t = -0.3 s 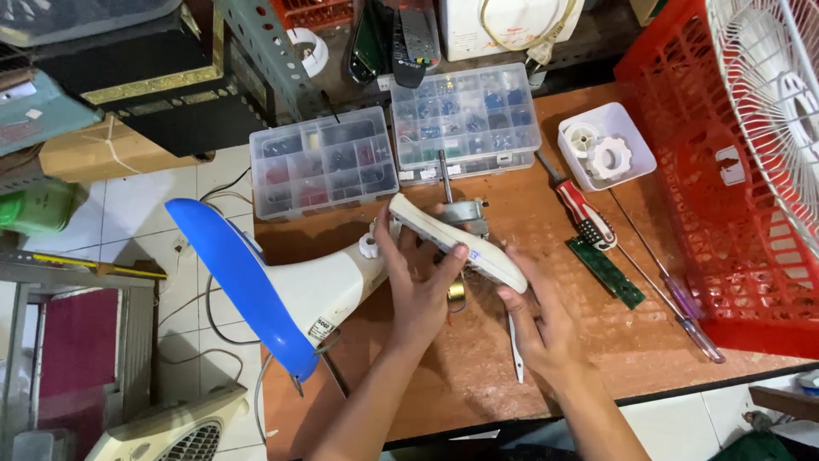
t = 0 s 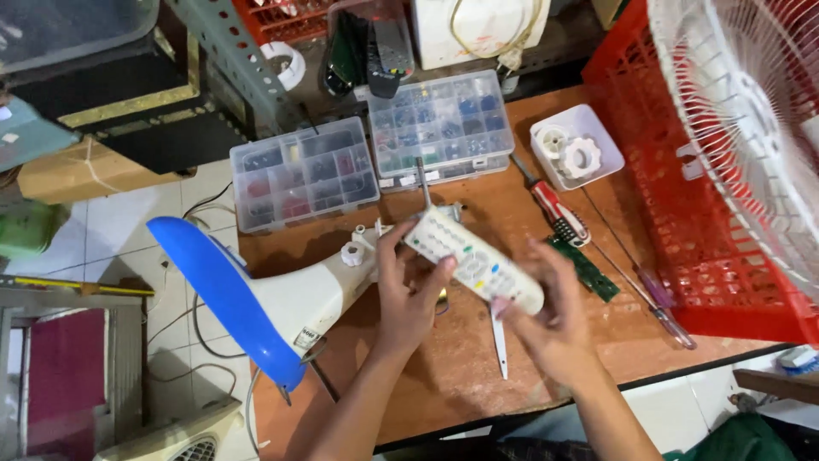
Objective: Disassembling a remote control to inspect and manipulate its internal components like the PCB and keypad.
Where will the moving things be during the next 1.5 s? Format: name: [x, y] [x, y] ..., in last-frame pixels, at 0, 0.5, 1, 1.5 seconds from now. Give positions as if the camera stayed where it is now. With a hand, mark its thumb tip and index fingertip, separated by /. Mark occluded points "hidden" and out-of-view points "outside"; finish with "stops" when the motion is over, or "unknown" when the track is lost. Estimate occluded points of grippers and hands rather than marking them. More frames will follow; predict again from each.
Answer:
white remote control: [475, 261] [644, 309] [715, 283] outside
white wire fan grille: [749, 122] [749, 122] [749, 122] outside
left hand: [450, 265]/[419, 227] [483, 292]/[486, 261] [623, 162]/outside outside
right hand: [496, 312]/[528, 242] [655, 373]/[699, 312] [704, 318]/[749, 263] outside

